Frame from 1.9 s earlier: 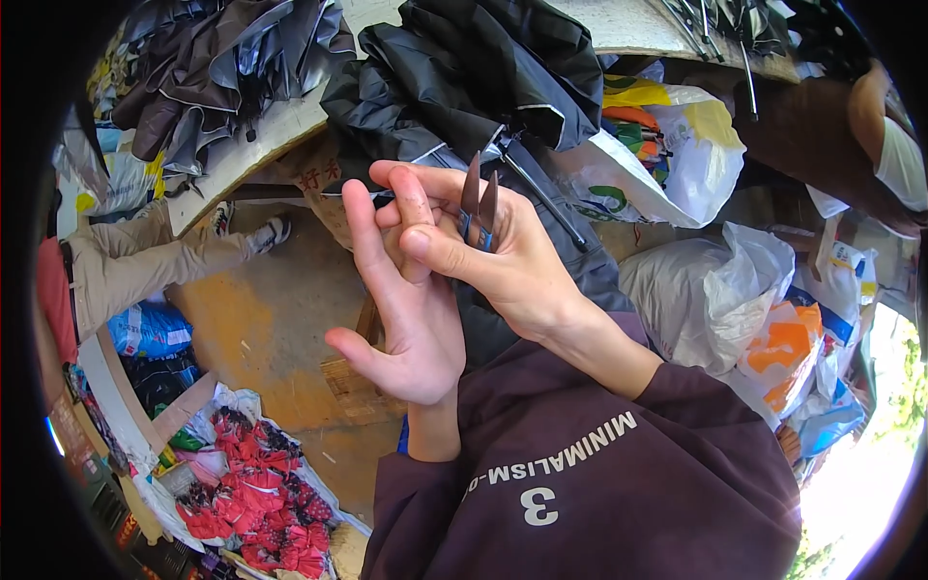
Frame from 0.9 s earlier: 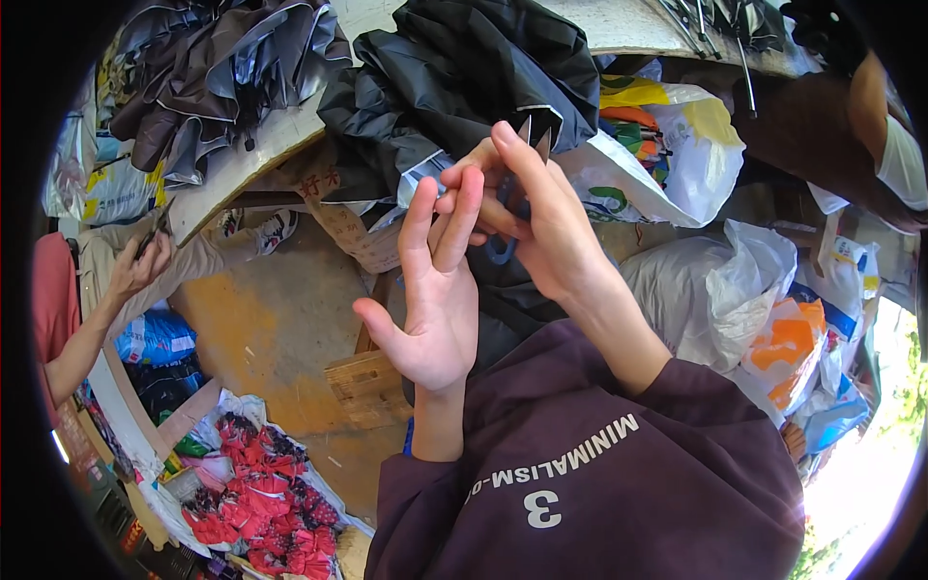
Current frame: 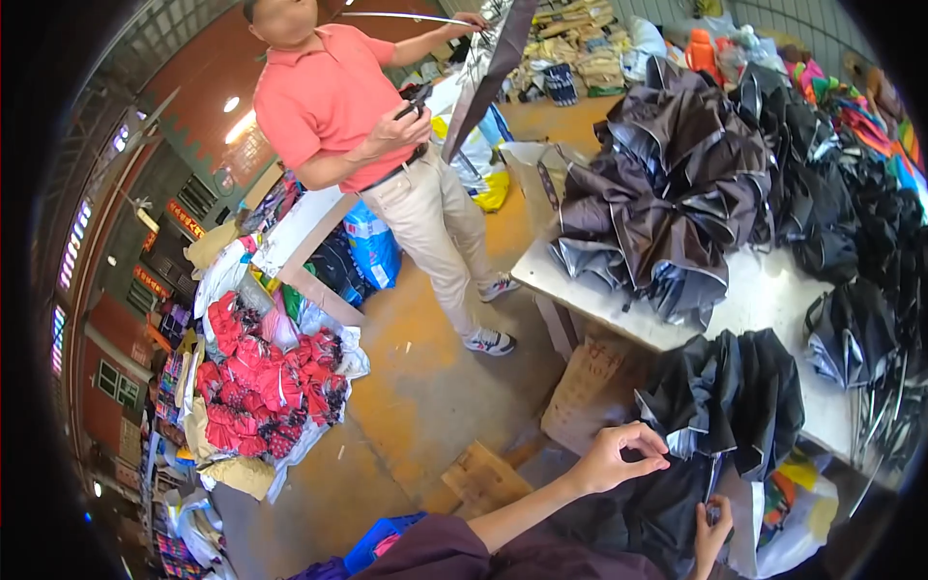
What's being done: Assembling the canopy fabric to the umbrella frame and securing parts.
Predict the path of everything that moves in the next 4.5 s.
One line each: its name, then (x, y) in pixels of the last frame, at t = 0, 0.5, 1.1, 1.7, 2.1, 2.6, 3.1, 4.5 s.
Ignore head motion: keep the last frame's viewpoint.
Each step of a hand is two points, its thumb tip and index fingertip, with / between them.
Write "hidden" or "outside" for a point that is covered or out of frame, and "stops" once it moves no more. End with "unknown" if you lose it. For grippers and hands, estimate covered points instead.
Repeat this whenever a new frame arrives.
black folding umbrella with silver lining: (721, 403) (727, 400) (738, 411) (726, 405) (722, 411) (723, 414) (724, 413) (728, 406)
blue-handled thread snips: (713, 512) (713, 514) (713, 517) (701, 517) (696, 512) (674, 454) (684, 458) (711, 514)
left hand: (660, 463)/(662, 454) (652, 453)/(657, 438) (678, 450)/(691, 438) (668, 436)/(669, 431) (658, 434)/(660, 431) (658, 434)/(659, 432) (653, 433)/(653, 429) (675, 440)/(674, 435)
right hand: (702, 503)/(709, 496) (705, 508)/(709, 510) (696, 507)/(702, 493) (690, 507)/(700, 494) (693, 507)/(708, 493) (671, 462)/(681, 451) (671, 458)/(683, 449) (698, 506)/(703, 502)

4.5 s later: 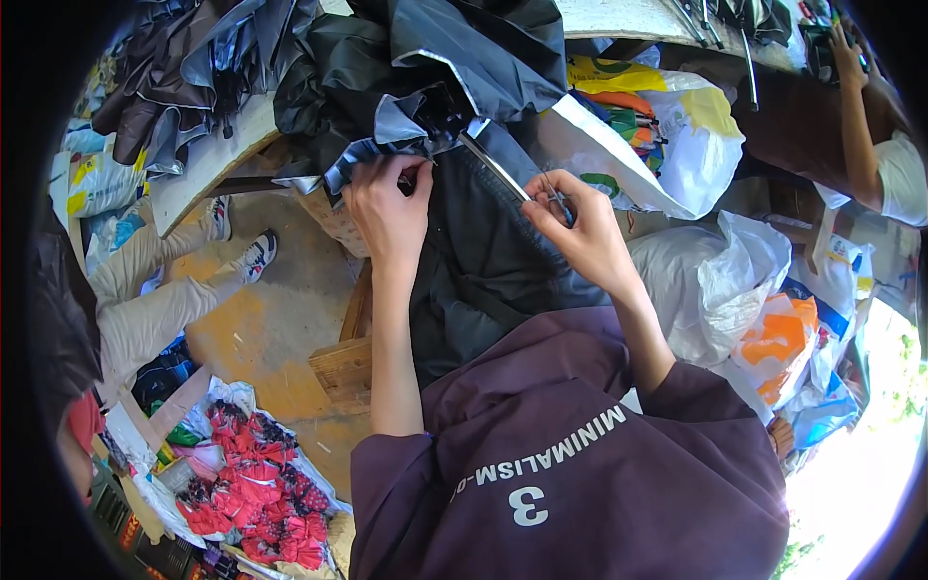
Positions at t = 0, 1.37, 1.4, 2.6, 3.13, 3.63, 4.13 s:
black folding umbrella with silver lining: (418, 80) (418, 87) (416, 89) (400, 96) (403, 91) stops
blue-handled thread snips: (560, 204) hidden hidden (536, 219) (529, 221) (537, 215) (535, 208)
left hand: (422, 169)/(415, 166) (420, 179)/(413, 179) (420, 179)/(414, 180) (334, 302)/(327, 295) (410, 188)/(404, 177) (393, 187)/(392, 184) (397, 188)/(389, 187)
right hand: (530, 210)/(532, 200) (455, 188)/(449, 171) (454, 189)/(449, 172) (504, 229)/(509, 216) (499, 231)/(506, 220) (509, 227)/(515, 216) (514, 214)/(521, 205)

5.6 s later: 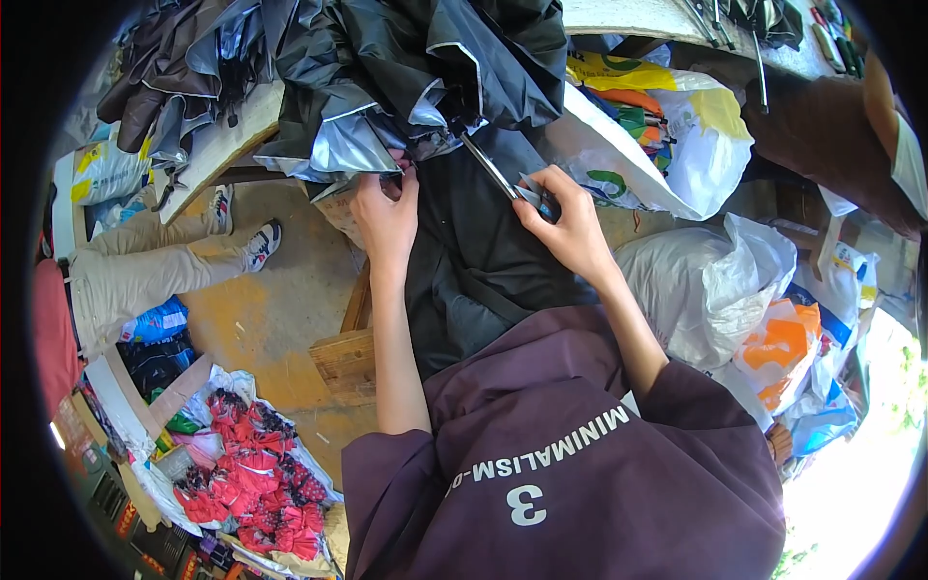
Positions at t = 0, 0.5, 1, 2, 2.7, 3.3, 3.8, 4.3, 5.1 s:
blue-handled thread snips: (539, 200) (538, 200) (538, 202) (536, 202) (537, 199) (524, 193) (489, 201) (472, 200) (469, 186)
left hand: (405, 171)/(402, 161) (398, 163)/(399, 151) (370, 173)/(383, 161) (402, 161)/(401, 152) (393, 179)/(390, 171) (402, 175)/(388, 174) (393, 179)/(384, 175) (396, 181)/(388, 177) (393, 210)/(391, 208)
right hand: (520, 205)/(526, 193) (518, 205)/(525, 193) (518, 204)/(523, 193) (518, 205)/(523, 194) (520, 204)/(527, 184) (507, 208)/(516, 169) (480, 220)/(481, 176) (468, 218)/(466, 181) (472, 204)/(475, 173)

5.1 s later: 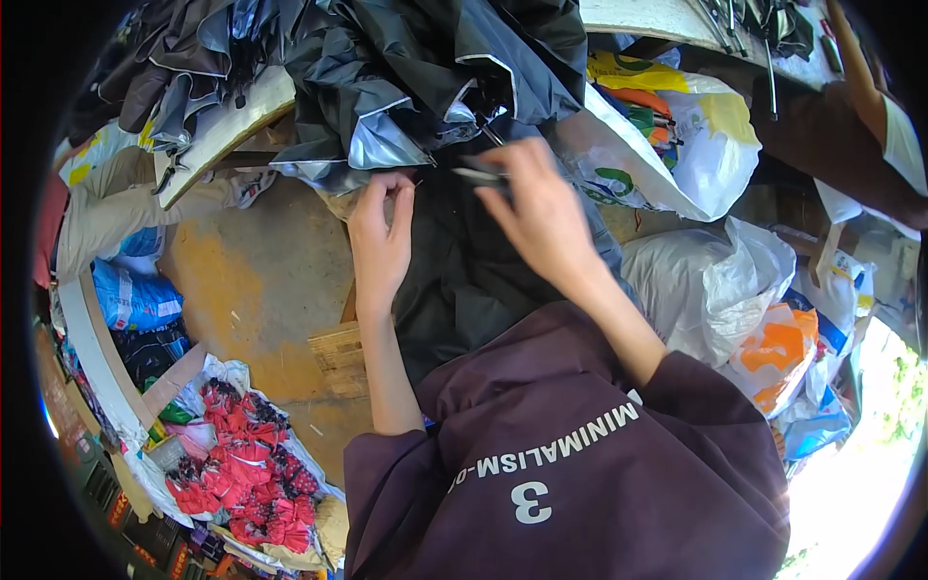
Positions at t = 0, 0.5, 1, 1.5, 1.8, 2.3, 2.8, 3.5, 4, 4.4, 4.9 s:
black folding umbrella with silver lining: (435, 81) (442, 75) (436, 63) (449, 58) (454, 63) (450, 70) stops
blue-handled thread snips: (487, 174) (562, 177) (568, 193) (582, 188) (590, 173) (555, 174) (521, 182) (500, 173) (481, 158) (471, 155) (472, 152)
left hand: (407, 194)/(405, 192) (341, 263)/(330, 253) (465, 172)/(467, 151) (462, 143)/(457, 135) (450, 147)/(446, 143) (440, 151)/(436, 143) (464, 145)/(452, 139) (446, 150)/(437, 147) stops
right hand: (489, 193)/(495, 161) (541, 182)/(551, 171) (533, 193)/(540, 188) (543, 186)/(548, 184) (559, 174)/(561, 171) (540, 183)/(552, 154) (507, 200)/(521, 159) (494, 191)/(507, 156) (491, 171)/(497, 148) (484, 165)/(486, 143) (484, 163)/(485, 143)

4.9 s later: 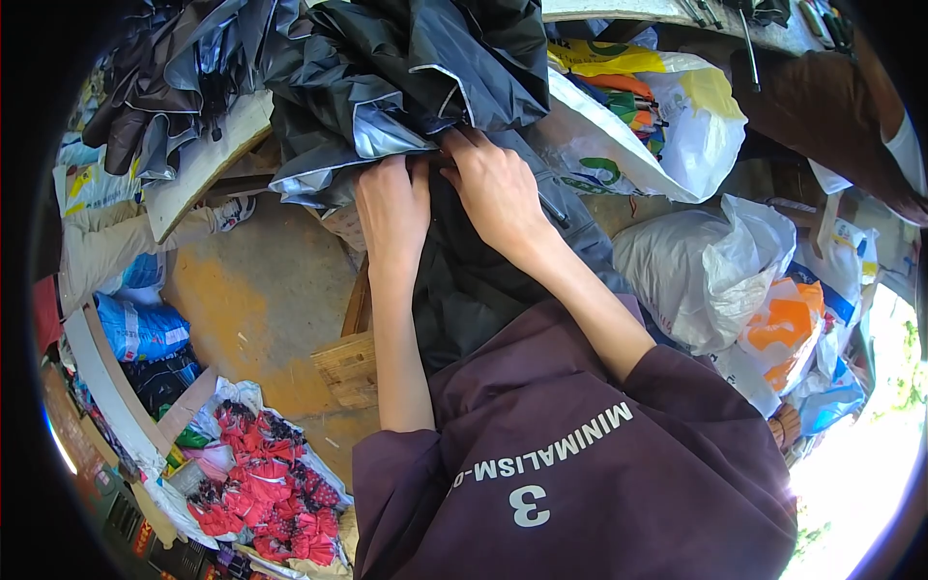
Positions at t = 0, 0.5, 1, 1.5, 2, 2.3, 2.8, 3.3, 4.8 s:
black folding umbrella with silver lining: (409, 84) (410, 85) (422, 92) (417, 84) (406, 81) outside (360, 94) stops
blue-handled thread snips: (442, 161) (441, 158) (552, 172) (543, 169) (568, 170) (683, 107) (504, 163) (488, 186) hidden
left hand: (421, 164)/(406, 165) (418, 163)/(410, 163) (312, 262)/(316, 229) (248, 328)/(274, 252) (249, 356)/(288, 242) (255, 343)/(304, 225) (302, 364)/(310, 285) (436, 172)/(444, 138) (363, 191)/(346, 190)
right hand: (455, 171)/(454, 150) (452, 168)/(452, 150) (525, 182)/(528, 158) (520, 178)/(524, 162) (528, 170)/(502, 166) (623, 104)/(610, 58) (515, 174)/(489, 120) (492, 197)/(473, 152) (457, 121)/(468, 124)

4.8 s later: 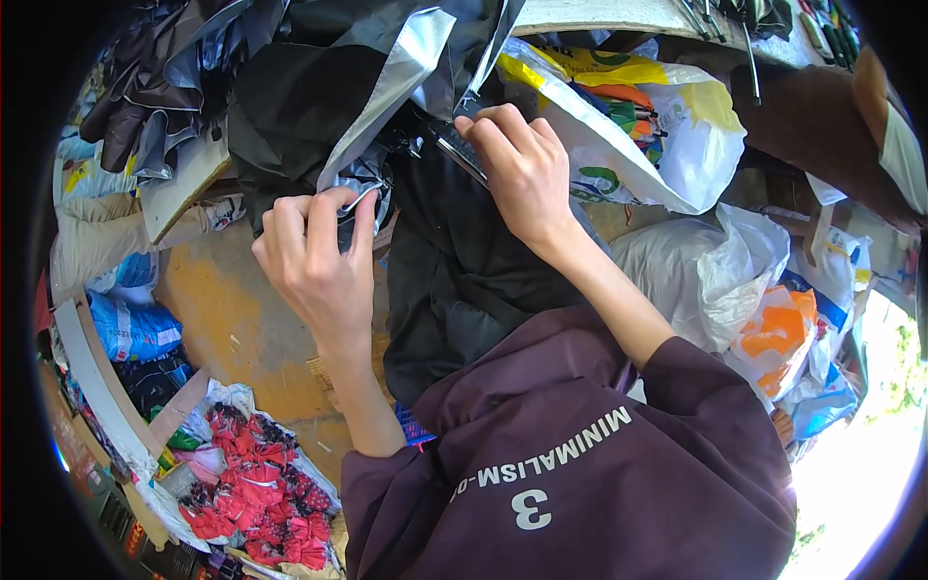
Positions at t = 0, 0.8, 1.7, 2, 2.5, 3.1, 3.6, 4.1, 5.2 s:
black folding umbrella with silver lining: (371, 99) (368, 113) (363, 117) (364, 117) (362, 122) (363, 119) (364, 117) (358, 121) (386, 98)
blue-handled thread snips: hidden (518, 206) (396, 222) (372, 197) (380, 208) (390, 206) (388, 206) (514, 191) (521, 185)
left hand: (369, 198)/(352, 196) (329, 218)/(315, 218) (337, 231)/(324, 226) stops
right hand: (466, 129)/(477, 132) (493, 211)/(487, 174) (389, 240)/(359, 212) (366, 214)/(351, 190) (379, 222)/(376, 203) (379, 219)/(382, 206) (381, 218)/(381, 207) (494, 194)/(496, 182) (495, 188)/(494, 172)

